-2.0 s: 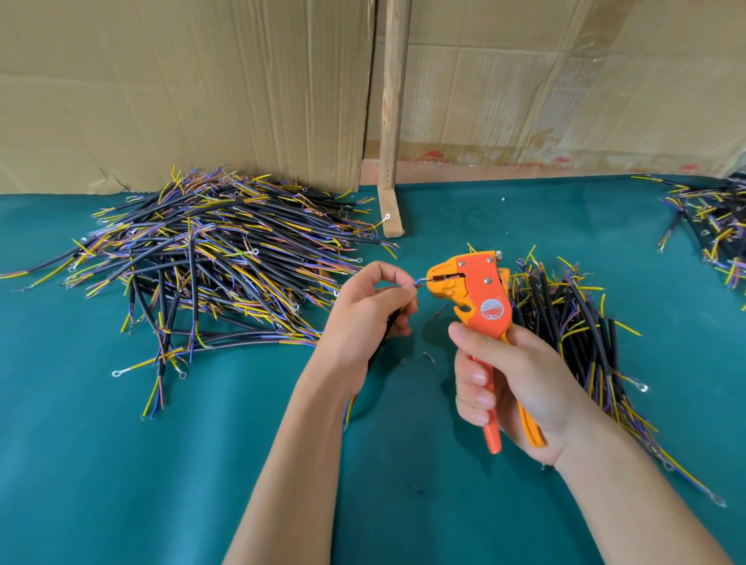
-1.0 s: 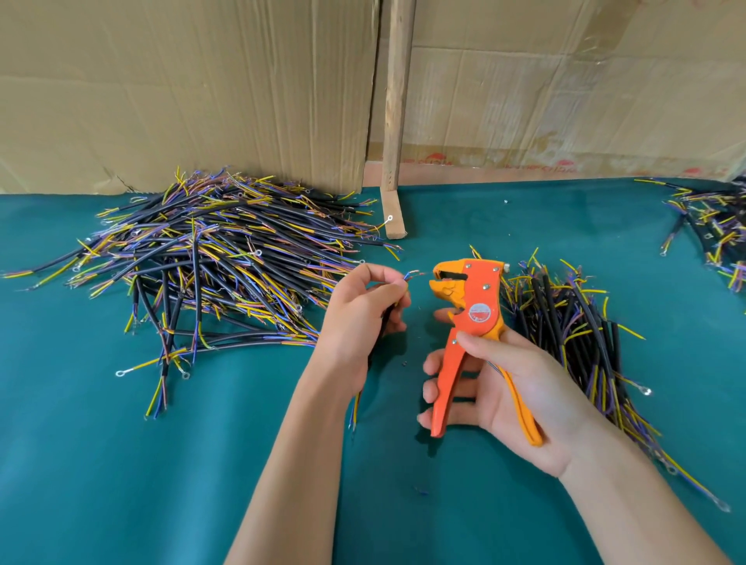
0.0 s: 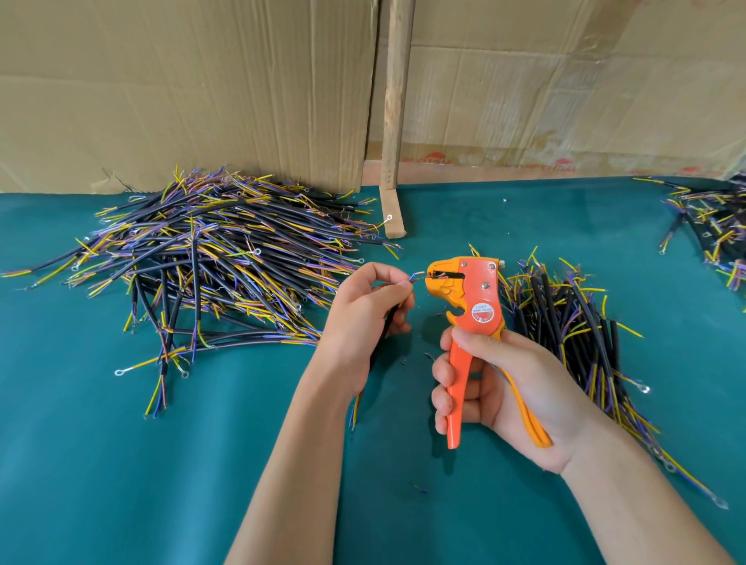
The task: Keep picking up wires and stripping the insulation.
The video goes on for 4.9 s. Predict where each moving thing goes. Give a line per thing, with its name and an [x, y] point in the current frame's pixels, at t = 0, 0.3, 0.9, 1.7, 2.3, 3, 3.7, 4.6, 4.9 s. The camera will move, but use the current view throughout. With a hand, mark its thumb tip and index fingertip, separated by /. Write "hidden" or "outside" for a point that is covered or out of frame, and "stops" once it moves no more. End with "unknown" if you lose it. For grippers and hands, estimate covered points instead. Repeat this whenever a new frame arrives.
orange wire stripper: [481, 330] [481, 330] [496, 321] [481, 330] [487, 327] [495, 322] [530, 310] [507, 316] [504, 315]
black cable with colored leads: [379, 341] [379, 342] [378, 339] [383, 343] [382, 343] [403, 345] hidden hidden hidden
left hand: [406, 288]/[407, 288] [407, 291]/[408, 289] [405, 286]/[404, 283] [411, 294]/[412, 289] [411, 291]/[411, 289] [432, 288]/[430, 276] [312, 252]/[322, 239] [422, 322]/[429, 311] [422, 329]/[430, 304]
right hand: [446, 335]/[438, 346] [442, 335]/[439, 348] [460, 325]/[448, 328] [437, 369]/[433, 349] [432, 348]/[456, 359] [467, 349]/[433, 323] [611, 278]/[468, 284] [490, 307]/[448, 306] [492, 311]/[440, 305]

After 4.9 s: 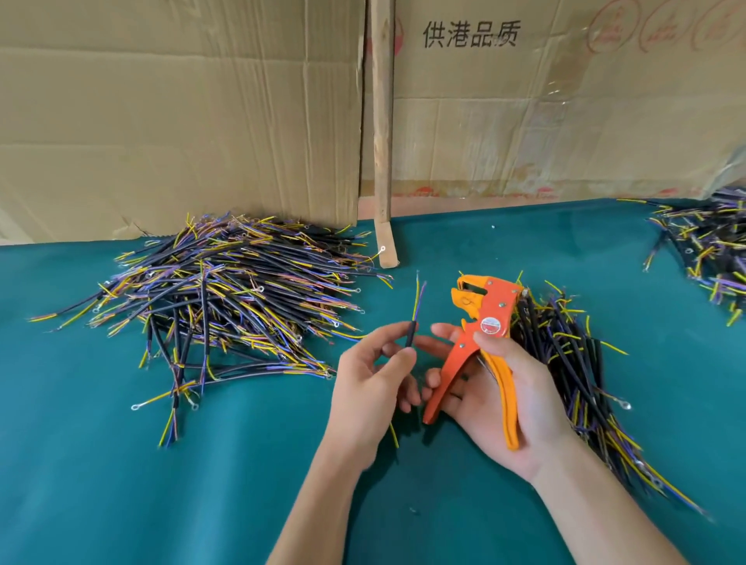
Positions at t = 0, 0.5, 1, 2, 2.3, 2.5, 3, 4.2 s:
orange wire stripper: [485, 340] [494, 333] [510, 328] [476, 345] [458, 351] [449, 356] [450, 356] [452, 362]
black cable with colored leads: [403, 360] [402, 359] [417, 370] [381, 370] [381, 376] [376, 382] [374, 388] [364, 384]
left hand: [413, 355]/[420, 332] [410, 356]/[407, 347] [423, 357]/[425, 340] [387, 338]/[399, 322] [391, 329]/[405, 320] [385, 335]/[399, 326] [386, 342]/[397, 317] [386, 335]/[394, 319]
right hand: [470, 338]/[428, 332] [480, 337]/[435, 318] [490, 331]/[447, 308] [454, 353]/[417, 340] [433, 372]/[404, 350] [429, 380]/[398, 355] [430, 381]/[398, 356] [436, 390]/[407, 360]

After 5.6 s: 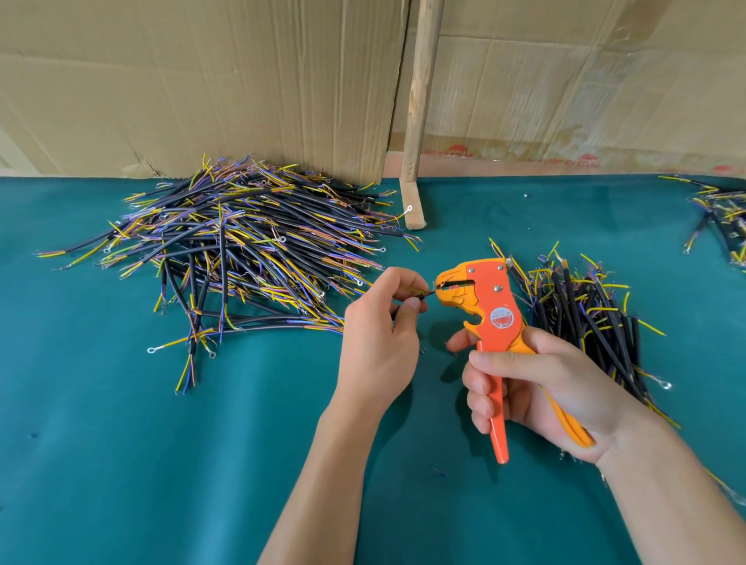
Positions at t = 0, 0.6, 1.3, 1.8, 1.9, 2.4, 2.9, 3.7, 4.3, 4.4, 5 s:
left hand: [406, 303]/[427, 294] [409, 304]/[427, 294] [410, 303]/[423, 293] [411, 305]/[422, 300] [414, 306]/[422, 300] [408, 299]/[417, 294] [421, 297]/[424, 303] [414, 300]/[423, 306] [413, 295]/[421, 302] [410, 290]/[419, 298] [402, 288]/[412, 281]
right hand: [466, 363]/[447, 353] [464, 369]/[447, 356] [464, 358]/[449, 352] [456, 352]/[478, 358] [464, 337]/[491, 361] [470, 350]/[448, 335] [470, 385]/[443, 346] [463, 378]/[457, 360] [451, 346]/[488, 365] [454, 343]/[491, 369] [467, 354]/[441, 336]

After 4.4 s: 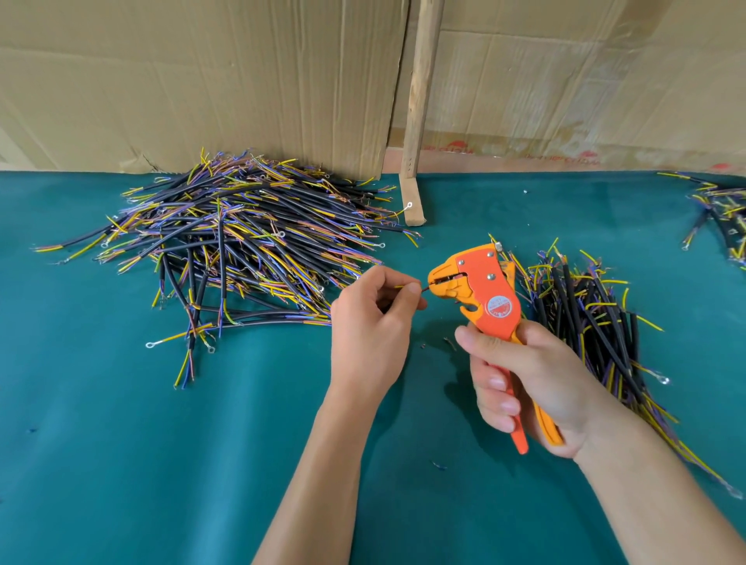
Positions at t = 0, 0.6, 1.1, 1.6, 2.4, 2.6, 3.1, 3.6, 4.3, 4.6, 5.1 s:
left hand: [410, 286]/[419, 293] [402, 283]/[412, 276] [418, 280]/[408, 277] [406, 281]/[401, 292] [415, 294]/[410, 271] [416, 294]/[405, 273] [415, 288]/[402, 277] [411, 284]/[399, 281] stops
right hand: [454, 339]/[491, 364] [467, 349]/[441, 332] [466, 346]/[438, 332] [462, 350]/[437, 335] [476, 360]/[437, 349] [482, 370]/[450, 352] [471, 348]/[469, 358] [477, 347]/[455, 342] [470, 357]/[462, 349] [473, 359]/[467, 355] [456, 342]/[490, 368]

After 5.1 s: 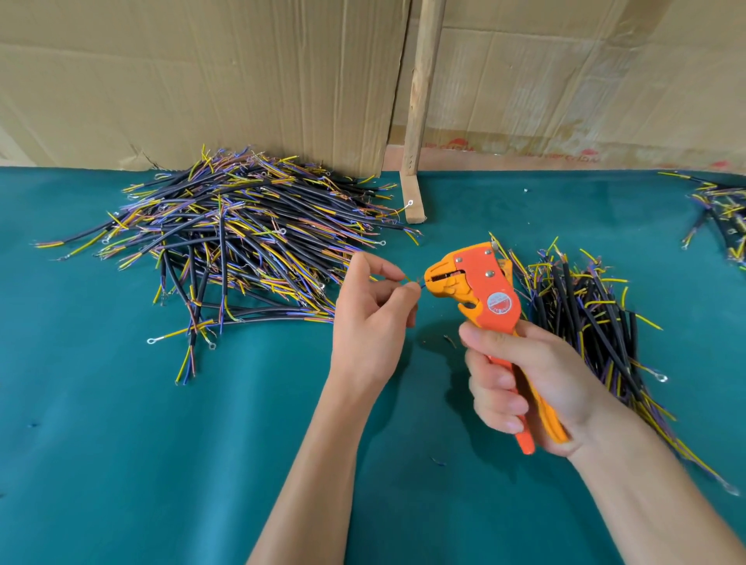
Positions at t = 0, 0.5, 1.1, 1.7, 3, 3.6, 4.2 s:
orange wire stripper: [501, 323] [509, 314] [507, 312] [531, 301] [526, 302] [498, 320] [487, 329]
black cable with colored leads: [379, 340] [383, 338] [384, 339] [405, 351] [394, 350] [378, 333] [377, 335]
left hand: [414, 289]/[401, 283] [410, 283]/[399, 258] [418, 290]/[403, 284] [443, 320]/[457, 301] [440, 315]/[461, 308] [411, 291]/[419, 274] [412, 294]/[416, 287]
right hand: [456, 339]/[490, 365] [480, 344]/[459, 326] [474, 340]/[453, 315] [490, 326]/[479, 295] [483, 325]/[478, 304] [473, 342]/[444, 334] [461, 368]/[439, 346]

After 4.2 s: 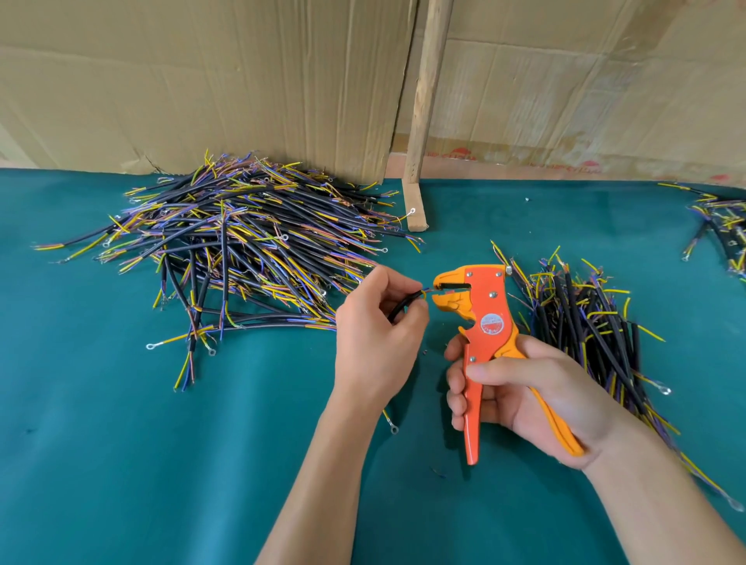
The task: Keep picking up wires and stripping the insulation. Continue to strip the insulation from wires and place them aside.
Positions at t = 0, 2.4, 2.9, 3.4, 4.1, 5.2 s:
orange wire stripper: [491, 340] [487, 330] [508, 325] [512, 324] [527, 317] [490, 331]
black cable with colored leads: hidden hidden hidden [417, 297] [432, 371] [369, 325]
left hand: [414, 303]/[419, 296] [434, 207]/[433, 216] [318, 227]/[334, 233] [428, 257]/[437, 240] [440, 338]/[442, 326] [335, 294]/[321, 315]
right hand: [464, 379]/[442, 357] [462, 351]/[431, 330] [491, 335]/[453, 311] [493, 330]/[454, 312] [517, 316]/[469, 296] [471, 353]/[426, 333]

